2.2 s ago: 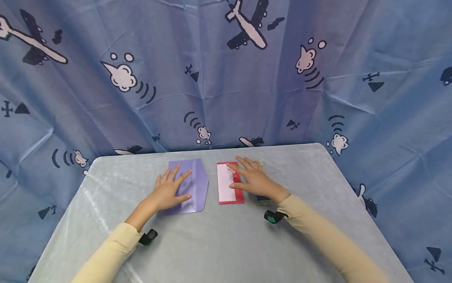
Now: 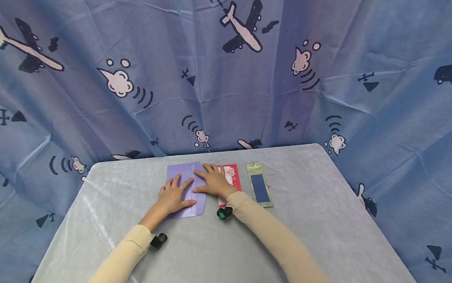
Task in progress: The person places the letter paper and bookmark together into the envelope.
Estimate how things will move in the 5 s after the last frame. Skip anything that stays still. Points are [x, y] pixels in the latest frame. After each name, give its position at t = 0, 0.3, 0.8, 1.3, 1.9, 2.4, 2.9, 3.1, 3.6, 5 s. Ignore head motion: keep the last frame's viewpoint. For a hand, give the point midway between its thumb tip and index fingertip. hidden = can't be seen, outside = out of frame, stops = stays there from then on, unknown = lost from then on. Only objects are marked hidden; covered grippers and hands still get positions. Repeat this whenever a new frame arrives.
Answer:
right hand: [201, 180] [201, 181] [202, 180] [201, 180] [201, 180] [201, 179] [211, 176] [222, 174] [236, 174] [238, 178]

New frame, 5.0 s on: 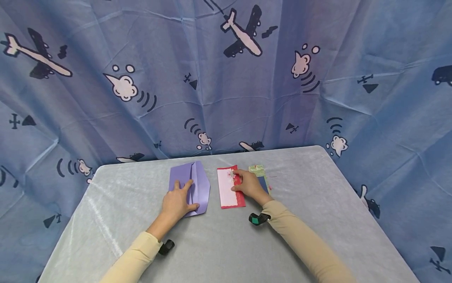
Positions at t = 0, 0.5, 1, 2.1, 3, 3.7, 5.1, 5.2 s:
red and white letter paper: [230, 187] [231, 187] [229, 185] [212, 180] [205, 180] [204, 181] stops
right hand: [240, 180] [242, 177] [241, 173] [223, 169] [216, 169] [215, 170] stops

